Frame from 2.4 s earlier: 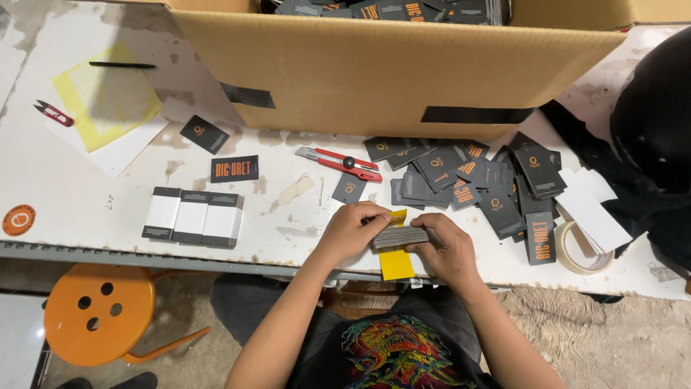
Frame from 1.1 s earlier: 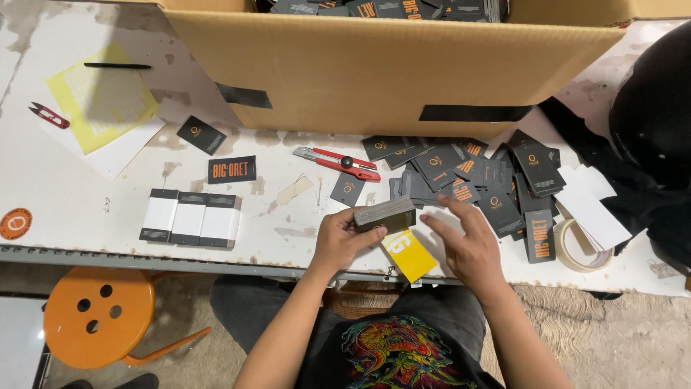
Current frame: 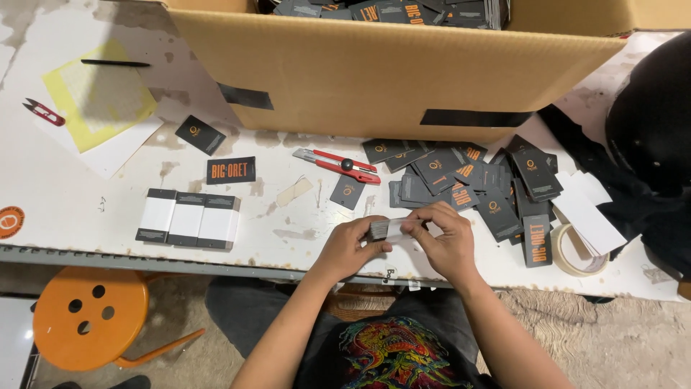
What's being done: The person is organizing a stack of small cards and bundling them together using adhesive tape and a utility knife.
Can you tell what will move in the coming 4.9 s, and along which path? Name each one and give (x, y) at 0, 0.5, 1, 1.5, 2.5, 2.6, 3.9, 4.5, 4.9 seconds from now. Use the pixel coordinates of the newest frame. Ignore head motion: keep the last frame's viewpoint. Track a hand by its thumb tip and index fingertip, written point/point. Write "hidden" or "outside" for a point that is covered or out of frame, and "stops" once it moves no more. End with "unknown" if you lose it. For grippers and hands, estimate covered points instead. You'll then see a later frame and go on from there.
stack of black cards: (391, 228) (399, 246) (398, 254) (400, 249) (406, 241) (406, 246) (404, 247) (398, 247) (397, 245)
yellow and white paper strip: (397, 230) (400, 244) (398, 247) (398, 248) (405, 239) (405, 244) (403, 245) stops
left hand: (392, 246)/(386, 221) (374, 241)/(403, 230) (394, 260)/(397, 234) (394, 255)/(399, 233) (401, 247)/(400, 246) (402, 251)/(400, 250) (399, 255)/(400, 246) (398, 260)/(392, 229) (396, 258)/(395, 235)
right hand: (402, 221)/(407, 222) (402, 249)/(407, 242) (396, 259)/(403, 245) (395, 246)/(395, 231) (402, 264)/(413, 212) (407, 264)/(413, 219) (401, 253)/(405, 235) (401, 251)/(400, 240) (401, 257)/(399, 245)

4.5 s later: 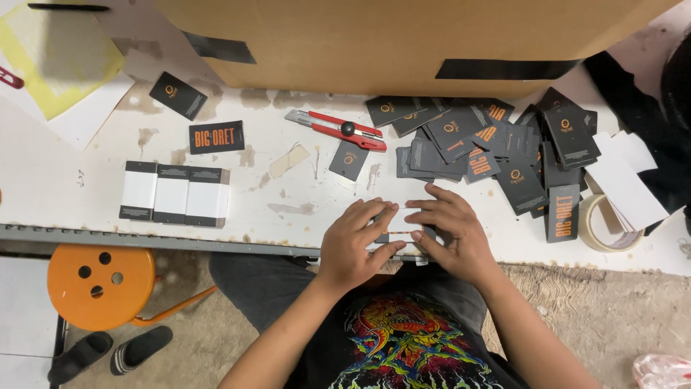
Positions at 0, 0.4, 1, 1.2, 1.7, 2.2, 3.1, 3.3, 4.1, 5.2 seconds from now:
roll of masking tape: (610, 224) (610, 224) (610, 224) (610, 224) (610, 224) (610, 224) (610, 224) (610, 224) (604, 221) (485, 229)
left hand: (404, 242)/(397, 207) (401, 240)/(401, 214) (400, 236)/(399, 219) (402, 230)/(401, 218) (408, 234)/(406, 228) stops
right hand: (408, 231)/(407, 219) (407, 239)/(405, 225) (411, 232)/(410, 228) (410, 233)/(409, 230) (402, 249)/(411, 226) (406, 252)/(419, 201) (405, 250)/(408, 219) (409, 234)/(411, 229) (577, 234)/(596, 229) (481, 235)/(480, 226)

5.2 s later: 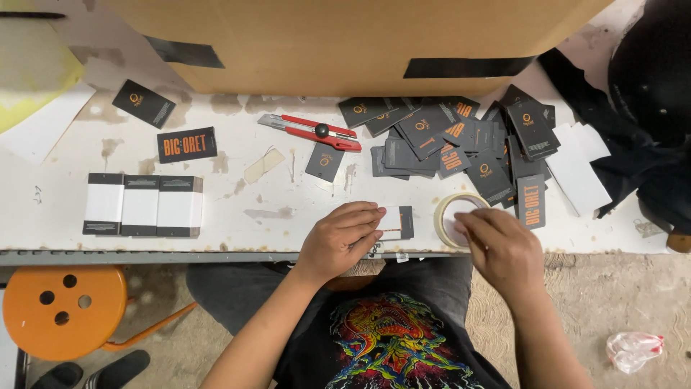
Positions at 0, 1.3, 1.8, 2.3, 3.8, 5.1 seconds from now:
roll of masking tape: (461, 220) (420, 206) (427, 215) (430, 216) (471, 55) (459, 44)
right hand: (457, 226)/(456, 218) (411, 214)/(433, 216) (435, 212)/(426, 186) (436, 221)/(431, 204) outside unknown

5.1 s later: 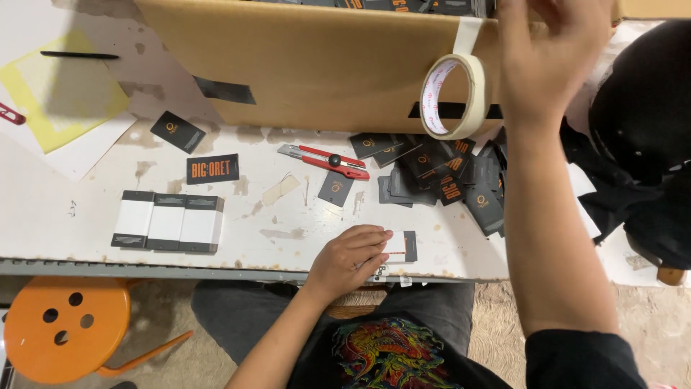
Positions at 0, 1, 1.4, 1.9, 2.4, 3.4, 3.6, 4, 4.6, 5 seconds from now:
roll of masking tape: (452, 97) (452, 97) (452, 97) (452, 97) (452, 97) (457, 96) (429, 109) (498, 148) (511, 154) (511, 154)
red utility knife: (328, 161) (499, 143) (505, 63) (506, 58) (525, 61) (461, 166) stops

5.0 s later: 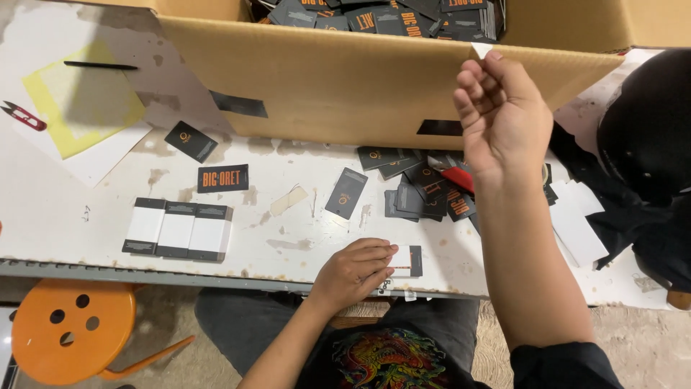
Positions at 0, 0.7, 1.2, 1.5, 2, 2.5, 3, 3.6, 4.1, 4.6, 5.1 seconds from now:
yellow and white paper strip: (401, 258) (396, 259) (388, 263) (389, 260) (398, 256) (400, 254) (399, 256) (394, 260) (373, 263) stops
short piece of masking tape: (482, 50) (406, 262) (390, 262) (392, 264) (393, 266) (394, 268) (399, 268) (393, 271) hidden hidden hidden
left hand: (394, 270)/(397, 265) (393, 264)/(393, 260) (391, 263)/(392, 260) (391, 264)/(392, 260) (393, 263)/(395, 258) (394, 261)/(395, 257) (393, 264)/(396, 260) (397, 281)/(399, 240) (401, 273)/(392, 245) (408, 278)/(398, 238) (403, 282)/(396, 240)
right hand: (495, 53)/(490, 59) (410, 263)/(396, 254) (394, 266)/(403, 265) (397, 267)/(410, 260) (402, 278)/(396, 265) (408, 275)/(398, 259) (417, 279)/(413, 255) (408, 277)/(425, 226) (408, 241)/(393, 184) (415, 196)/(374, 180) (420, 235)/(386, 200)

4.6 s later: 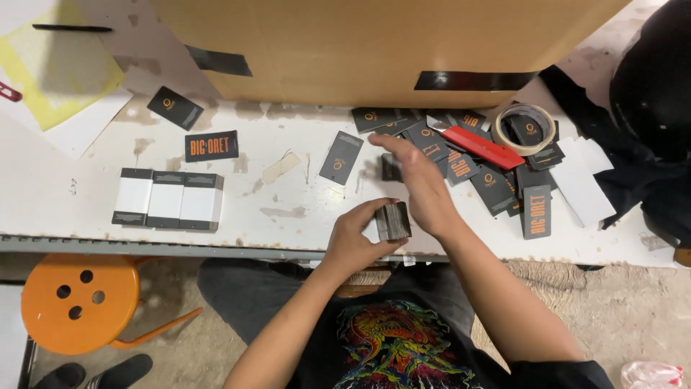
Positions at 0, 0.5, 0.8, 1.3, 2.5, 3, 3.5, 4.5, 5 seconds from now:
stack of black cards: (391, 221) (389, 225) (388, 227) (388, 230) (395, 219) (395, 221) (401, 217) (368, 222) (396, 228)
yellow and white paper strip: (371, 229) (369, 230) (379, 227) (397, 224) (395, 218) (395, 219) (399, 217) (369, 223) (394, 227)
left hand: (406, 243)/(396, 203) (402, 248)/(393, 205) (393, 240)/(388, 223) (387, 274)/(368, 189) (367, 206)/(371, 183) (368, 208)/(377, 189) (360, 203)/(368, 182) (361, 217)/(368, 218) (370, 227)/(416, 251)
right hand: (411, 154)/(368, 140) (416, 194)/(381, 160) (341, 203)/(344, 164) (391, 239)/(387, 202) (420, 197)/(411, 170) (426, 197)/(407, 182) (444, 193)/(422, 177) (426, 212)/(415, 184) (406, 227)/(401, 200)

